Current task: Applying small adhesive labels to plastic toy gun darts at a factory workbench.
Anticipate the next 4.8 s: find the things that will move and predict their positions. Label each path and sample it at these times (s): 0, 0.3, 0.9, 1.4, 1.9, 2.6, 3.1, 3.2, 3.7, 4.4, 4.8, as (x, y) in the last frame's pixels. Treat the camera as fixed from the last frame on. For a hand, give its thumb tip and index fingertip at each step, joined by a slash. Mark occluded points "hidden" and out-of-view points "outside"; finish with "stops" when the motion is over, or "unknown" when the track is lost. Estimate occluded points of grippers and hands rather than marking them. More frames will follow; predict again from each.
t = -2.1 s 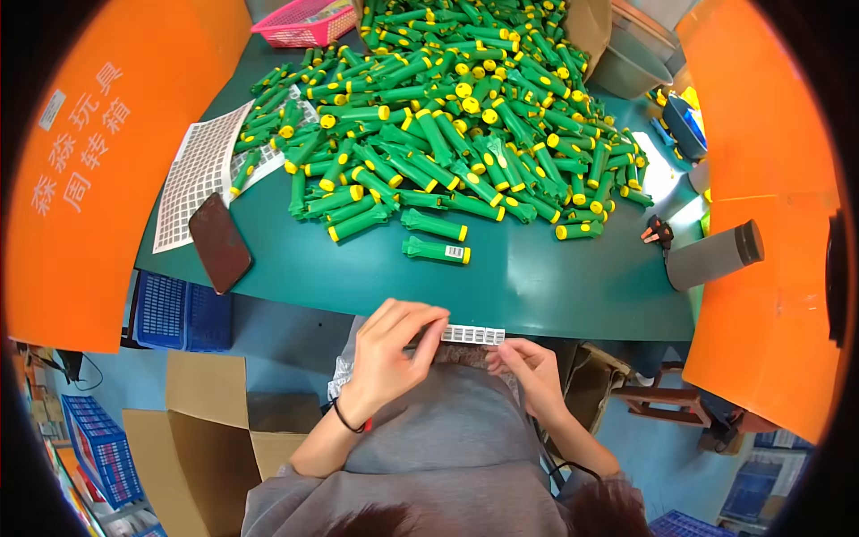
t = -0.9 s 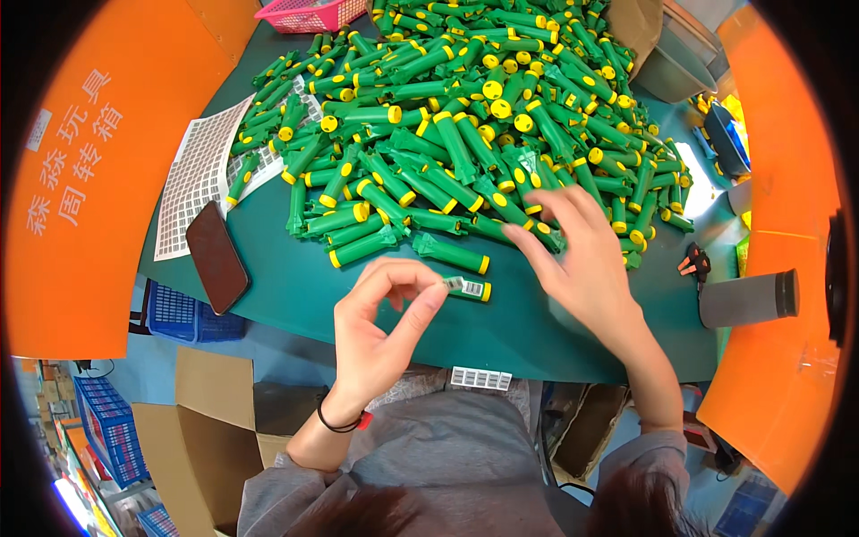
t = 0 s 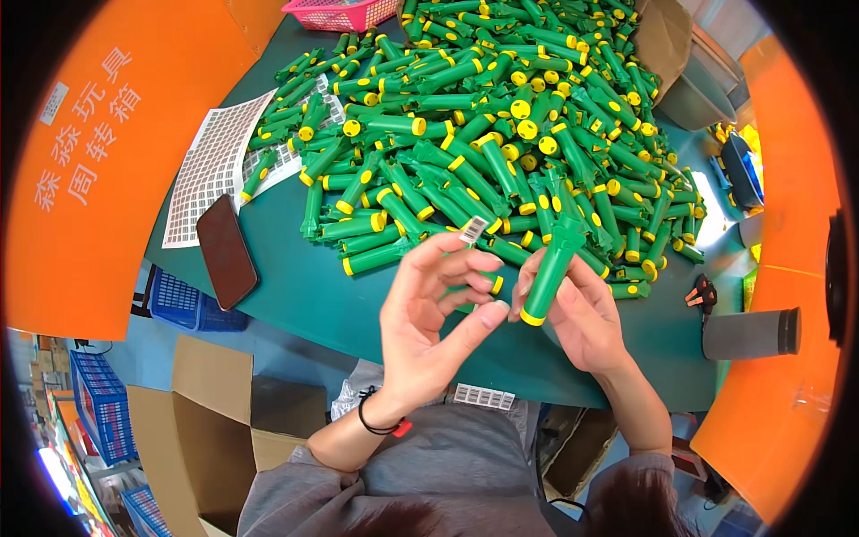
green plastic tube with yellow cap: (552, 273) (510, 304) (512, 279) (511, 289) (514, 293) (512, 292) (513, 292) (513, 291) (518, 292) (520, 289) (506, 294)
small white barcode label: (472, 230) (492, 192) (448, 210) (519, 304) (525, 303) (523, 302) (527, 300) (527, 300) (532, 299) stops
left hand: (501, 313)/(461, 233) (501, 305)/(465, 200) (456, 272)/(437, 221) (500, 306)/(493, 300) (507, 305)/(502, 297) (507, 304)/(503, 296) (509, 304)/(505, 296) (509, 304)/(505, 296) (512, 305)/(508, 299) (516, 306)/(511, 302) (512, 307)/(486, 253)
right hand: (566, 282)/(530, 263) (533, 317)/(494, 293) (541, 311)/(547, 267) (528, 319)/(533, 276) (527, 324)/(529, 276) (531, 322)/(534, 277) (531, 324)/(535, 277) (531, 324)/(536, 276) (533, 322)/(540, 275) (541, 316)/(545, 273) (547, 309)/(544, 271)

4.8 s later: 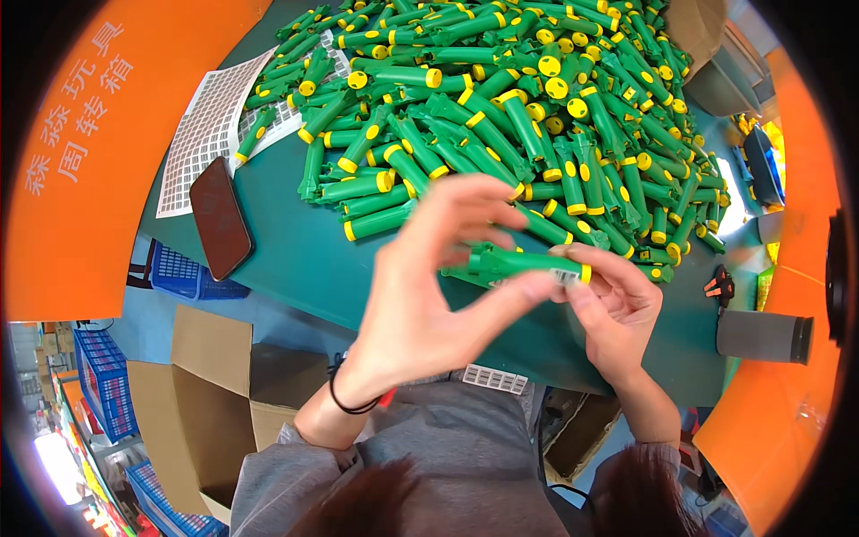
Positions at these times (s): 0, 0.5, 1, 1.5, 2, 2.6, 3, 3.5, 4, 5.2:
green plastic tube with yellow cap: (467, 275) (464, 298) (460, 318) (471, 312) stops
green plastic tube with yellow cap: (529, 267) (495, 278) (471, 293) (470, 280) stops
green plastic tube with yellow cap: (654, 273) (654, 273) (654, 273) (654, 273) (654, 273) (654, 273) (654, 273) (648, 275) (588, 306) (537, 346)
small white barcode label: (564, 278) (522, 276) (496, 289) stops
small white barcode label: hidden hidden hidden hidden (522, 379) (503, 415) (508, 402) (512, 338) (546, 252) (545, 231)
left hand: (535, 283)/(509, 220) (511, 263)/(510, 265) (470, 334)/(474, 305) (447, 371)/(445, 367) (456, 362)/(455, 356) (484, 376)/(486, 364) (495, 399)/(503, 387) (493, 351)/(499, 330) (549, 354)/(526, 258) (525, 348)/(516, 227)
right hand: (571, 286)/(570, 244) (555, 280)/(535, 250) (507, 307)/(501, 271) (558, 319)/(555, 308) (525, 392)/(510, 392) (516, 423)/(513, 417) (518, 409)/(519, 405) (655, 295)/(658, 267) (596, 316)/(565, 260) (537, 350)/(510, 312)

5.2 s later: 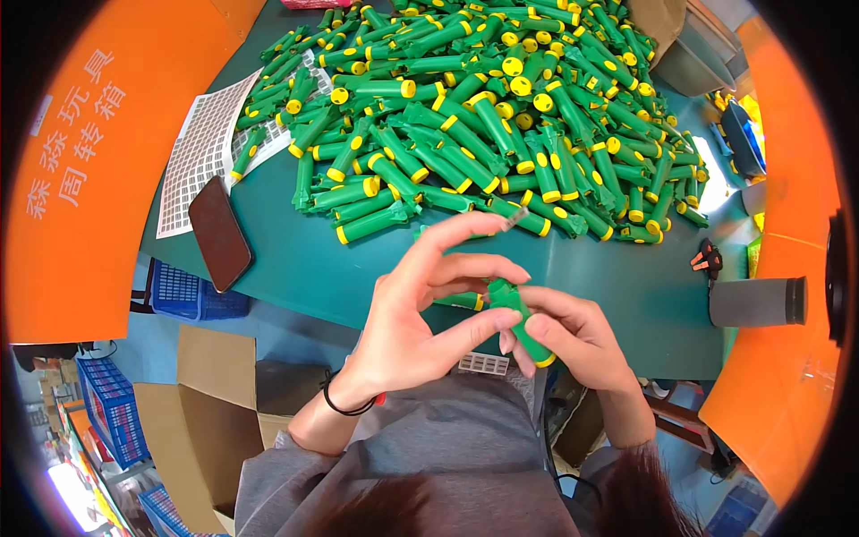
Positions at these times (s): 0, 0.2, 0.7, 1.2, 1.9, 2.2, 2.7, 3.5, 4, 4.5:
green plastic tube with yellow cap: (519, 324) (509, 286) (519, 297) (518, 300) (520, 300) (520, 299) (524, 299) (473, 320) (358, 265) (355, 273)
small white barcode label: (515, 217) (449, 204) (526, 314) (529, 311) (532, 310) (533, 310) (541, 311) (500, 323) hidden hidden
small white barcode label: hidden hidden hidden hidden hidden hidden hidden hidden (505, 364) (529, 352)
left hand: (509, 327)/(488, 216) (487, 300)/(443, 210) (508, 318)/(504, 309) (511, 313)/(506, 305) (512, 311)/(508, 304) (511, 312)/(509, 303) (516, 318)/(515, 306) (487, 305)/(489, 315) (352, 259)/(354, 248) (450, 335)/(454, 329)
right hand: (522, 330)/(496, 298) (536, 323)/(536, 271) (532, 325)/(542, 282) (528, 326)/(538, 285) (527, 328)/(539, 287) (527, 331)/(543, 285) (537, 327)/(547, 286) (510, 340)/(510, 304) (507, 380)/(517, 354) (531, 361)/(538, 355)

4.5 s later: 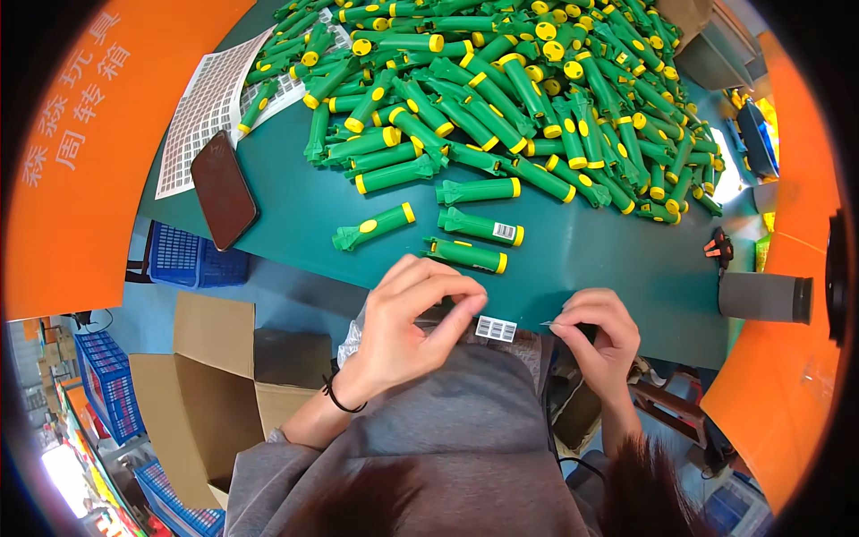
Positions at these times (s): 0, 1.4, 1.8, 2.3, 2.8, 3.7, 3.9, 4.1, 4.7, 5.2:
green plastic tube with yellow cap: (542, 180) (529, 243) (537, 252) (536, 251) (538, 266) stops
small white barcode label: (548, 324) (510, 167) (511, 171) (523, 253) (555, 278) stops
left hand: (470, 300)/(475, 293) (522, 254)/(491, 165) (524, 267)/(491, 168) (512, 277)/(502, 231) (539, 280)/(532, 269) (538, 279)/(532, 268) (538, 279)/(532, 270) (538, 279)/(532, 270) (541, 282)/(535, 269) (542, 282)/(523, 254)
right hand: (548, 333)/(557, 328) (550, 259)/(566, 237) (565, 286)/(570, 234) (559, 287)/(574, 248) (548, 291)/(564, 251) (546, 292)/(560, 252) (546, 293)/(560, 254) (547, 293)/(561, 255) stops

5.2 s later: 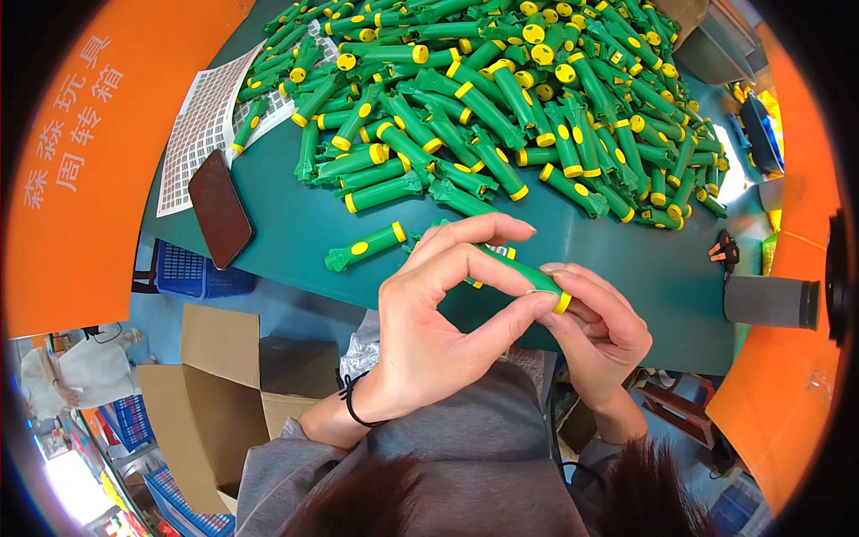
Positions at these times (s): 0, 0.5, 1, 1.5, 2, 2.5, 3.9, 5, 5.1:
green plastic tube with yellow cap: (469, 279) (469, 279) (469, 279) (469, 279) (176, 351) (264, 393) hidden hidden hidden
green plastic tube with yellow cap: (485, 248) (485, 248) (485, 248) (491, 262) (177, 344) (264, 392) hidden hidden hidden
green plastic tube with yellow cap: (365, 247) (365, 247) (383, 240) (440, 263) (172, 341) (262, 390) hidden hidden hidden
green plastic tube with yellow cap: (529, 279) (478, 303) (344, 258) (431, 281) (172, 346) (261, 393) hidden hidden hidden
green plastic tube with yellow cap: (466, 201) (466, 201) (466, 201) (466, 201) (466, 201) (466, 201) (466, 201) (482, 232) (482, 231)
small white barcode label: hidden hidden (356, 257) (436, 281) hidden hidden hidden hidden hidden
small white barcode label: (548, 297) (499, 315) hidden hidden hidden hidden hidden hidden hidden
left hand: (533, 301)/(512, 275) (494, 300)/(489, 282) (370, 275)/(356, 245) (435, 288)/(433, 237) (196, 364)/(188, 351) (261, 388)/(253, 389) (462, 355)/(459, 346) (499, 265)/(488, 253) (501, 266)/(490, 253)
right hand: (544, 314)/(556, 278) (512, 329)/(515, 298) (493, 316)/(521, 260) (490, 294)/(493, 240) (510, 357)/(519, 333) (506, 350)/(513, 338) (500, 359)/(502, 352) (513, 270)/(526, 234) (513, 270)/(526, 233)

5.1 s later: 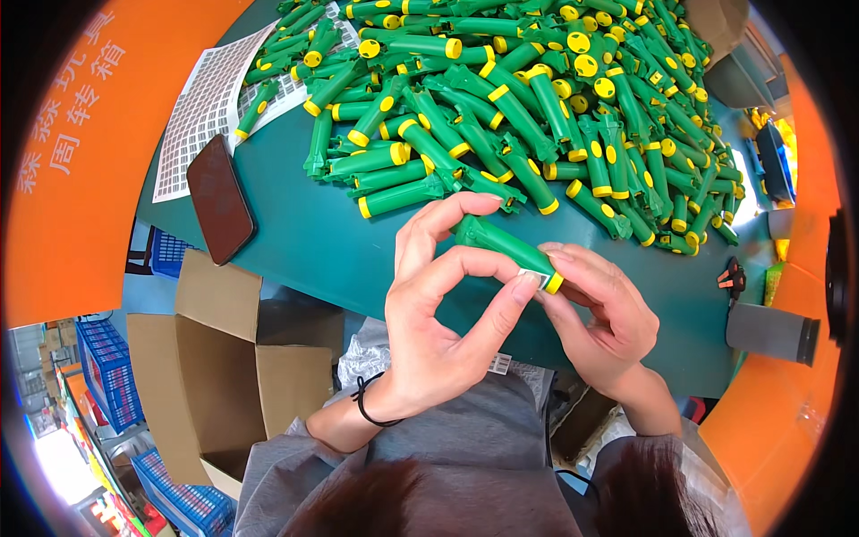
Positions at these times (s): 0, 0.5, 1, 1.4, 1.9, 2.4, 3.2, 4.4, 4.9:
green plastic tube with yellow cap: (509, 250) (510, 252) (510, 252) (512, 253) (511, 255) (514, 254) (514, 256) (503, 260) (496, 272)
left hand: (525, 288)/(515, 274) (517, 284)/(507, 275) (518, 285)/(508, 277) (521, 284)/(509, 276) (520, 284)/(509, 278) (527, 284)/(514, 280) (528, 288)/(511, 289) (486, 250)/(504, 241) (469, 260)/(489, 247)
right hand: (533, 289)/(554, 256) (534, 291)/(553, 258) (543, 293)/(556, 258) (543, 294)/(556, 258) (543, 294)/(554, 260) (546, 292)/(557, 259) (547, 294)/(558, 266) (528, 302)/(540, 247) (526, 300)/(527, 256)

